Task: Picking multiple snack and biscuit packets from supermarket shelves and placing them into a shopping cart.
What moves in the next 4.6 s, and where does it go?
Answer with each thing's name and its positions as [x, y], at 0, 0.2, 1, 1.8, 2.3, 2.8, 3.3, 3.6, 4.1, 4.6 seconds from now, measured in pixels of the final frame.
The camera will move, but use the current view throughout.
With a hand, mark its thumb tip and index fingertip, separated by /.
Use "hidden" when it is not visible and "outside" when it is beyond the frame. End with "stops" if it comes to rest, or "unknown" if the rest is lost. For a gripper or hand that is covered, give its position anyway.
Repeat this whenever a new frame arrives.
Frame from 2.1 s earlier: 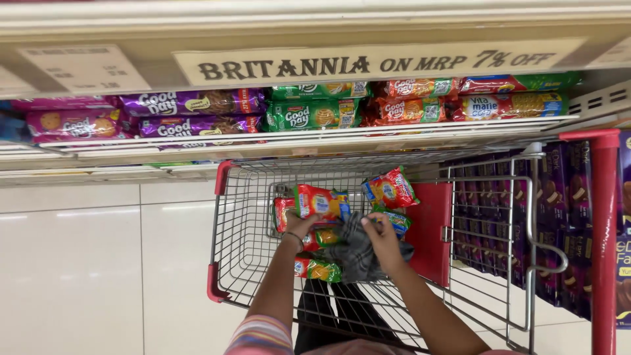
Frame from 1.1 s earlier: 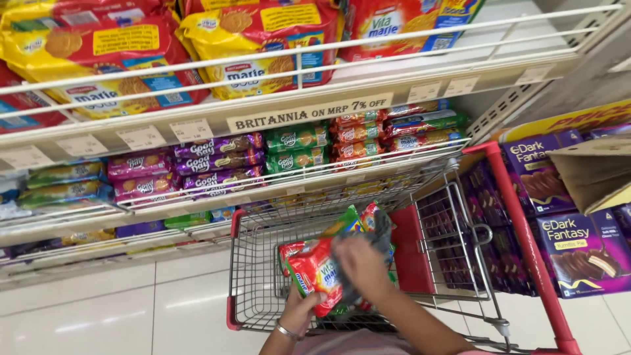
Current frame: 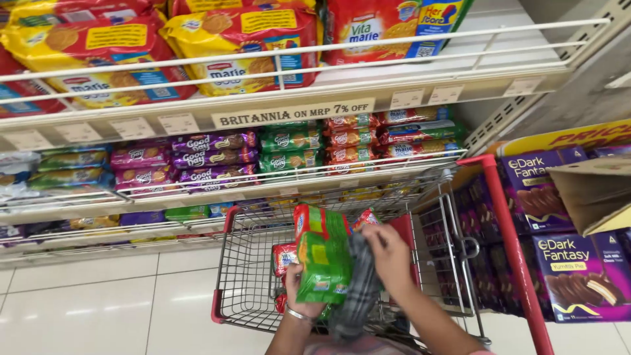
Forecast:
grey plaid cloth: [359, 286] [341, 306] [359, 260] [346, 244] [327, 286] hidden hidden hidden hidden hidden
red-green Vita Marie biscuit pack: [321, 254] [309, 256] [317, 270] [330, 278] [319, 225] [395, 14] outside outside outside outside
left hand: [298, 263]/[319, 248] [282, 267]/[309, 248] [295, 270]/[315, 261] [309, 271]/[333, 265] [312, 243]/[270, 230] [341, 60]/outside [351, 32]/outside [348, 31]/outside [341, 16]/outside [348, 10]/outside
right hand: [363, 239]/[360, 236] [340, 257]/[335, 251] [327, 290]/[316, 277] [345, 241]/[339, 231] [333, 274]/[353, 229] [433, 61]/[458, 3] outside outside outside outside

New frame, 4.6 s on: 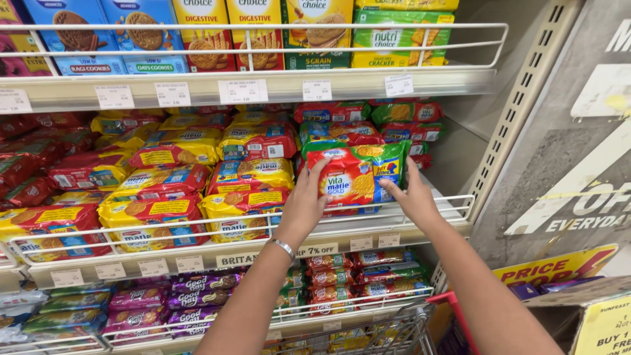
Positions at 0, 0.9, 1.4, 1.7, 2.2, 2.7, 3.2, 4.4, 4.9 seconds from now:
red-green Vita Marie biscuit pack: [353, 177] [342, 192] stops
left hand: [333, 198]/[326, 158] [408, 176]/[399, 171] [417, 184]/[407, 188] [418, 184]/[405, 188] [423, 185]/[408, 194] [424, 191]/[406, 192] [424, 192]/[397, 179] outside outside
right hand: [381, 182]/[409, 155] [430, 170]/[443, 175] [418, 179]/[433, 176] [419, 190]/[421, 174] [424, 190]/[414, 184] [423, 191]/[426, 174] [420, 199]/[415, 173] outside outside

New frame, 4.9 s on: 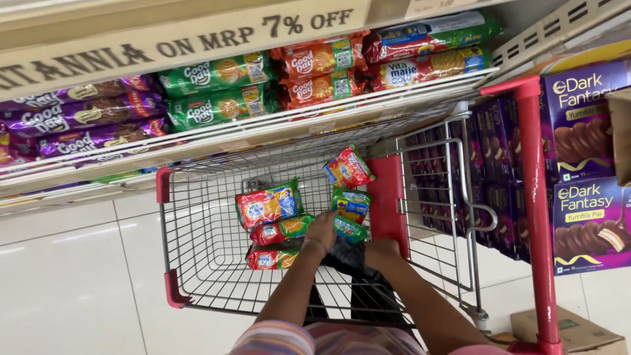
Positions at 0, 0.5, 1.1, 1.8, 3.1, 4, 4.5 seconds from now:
grey plaid cloth: [349, 258] [364, 262] [379, 251] [338, 224] [308, 285] [333, 263] [361, 229]
red-green Vita Marie biscuit pack: [349, 230] [345, 243] [323, 243] [305, 298] [274, 271] [300, 272] [294, 276]
left hand: [331, 228]/[331, 211] [336, 245]/[336, 226] [329, 261]/[315, 231] [314, 306]/[301, 257] [263, 258]/[296, 240] [280, 252]/[294, 228] [274, 263]/[314, 255]
right hand: [374, 261]/[377, 258] [367, 237]/[366, 234] [397, 244]/[388, 226] [335, 262]/[335, 227] [296, 329]/[280, 312] [336, 275]/[337, 246] [361, 216]/[368, 192]

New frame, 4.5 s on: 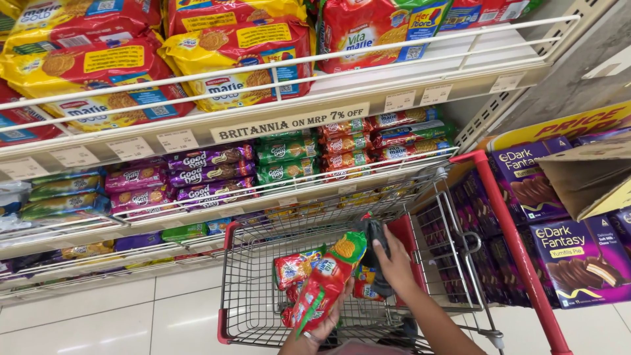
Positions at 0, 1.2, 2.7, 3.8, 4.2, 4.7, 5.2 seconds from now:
grey plaid cloth: [378, 254] hidden hidden hidden [373, 267] [366, 272] [367, 297]
red-green Vita Marie biscuit pack: [328, 280] outside outside outside hidden hidden hidden
red-green Vita Marie biscuit pack: [367, 219] [367, 219] [367, 219] [367, 219] [367, 219] [367, 219] [360, 239]
left hand: [312, 275]/[342, 271] [482, 17]/outside [460, 23]/[448, 7] [474, 47]/[476, 28] [365, 239]/[359, 222] [359, 266]/[363, 249] [366, 251]/[365, 244]
right hand: [376, 242]/[380, 226] outside [463, 15]/outside [490, 17]/outside [385, 235]/[383, 225] [373, 268]/[385, 255] [371, 292]/[378, 296]

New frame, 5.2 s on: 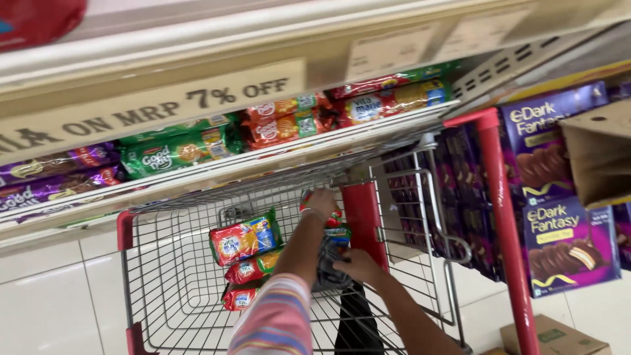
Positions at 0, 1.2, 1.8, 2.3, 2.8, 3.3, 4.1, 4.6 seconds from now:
grey plaid cloth: [331, 268] outside outside outside outside outside outside hidden
red-green Vita Marie biscuit pack: [321, 208] outside outside outside outside outside [402, 311] hidden
left hand: [331, 209]/[331, 200] [251, 339]/[247, 303] [233, 331]/[247, 292] [220, 334]/[253, 305] [244, 315]/[275, 297] outside/[279, 319] [313, 295]/[253, 224] unknown
right hand: [336, 265]/[344, 264] outside [357, 322]/[364, 283] outside [279, 344]/[286, 328] [327, 283]/[328, 270] [441, 263]/[454, 211] unknown

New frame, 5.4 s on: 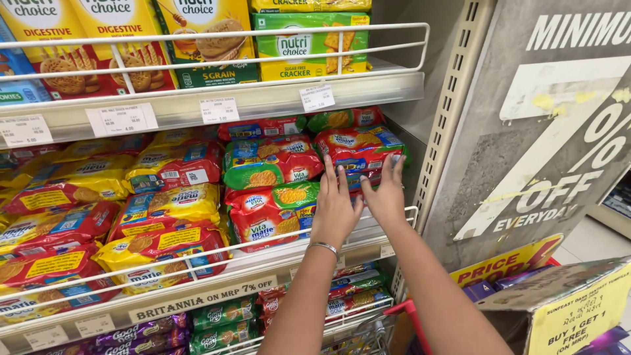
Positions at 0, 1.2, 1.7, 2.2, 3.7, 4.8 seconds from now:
left hand: [360, 194]/[339, 167] outside outside outside outside outside
right hand: [363, 178]/[392, 154] outside outside outside outside outside

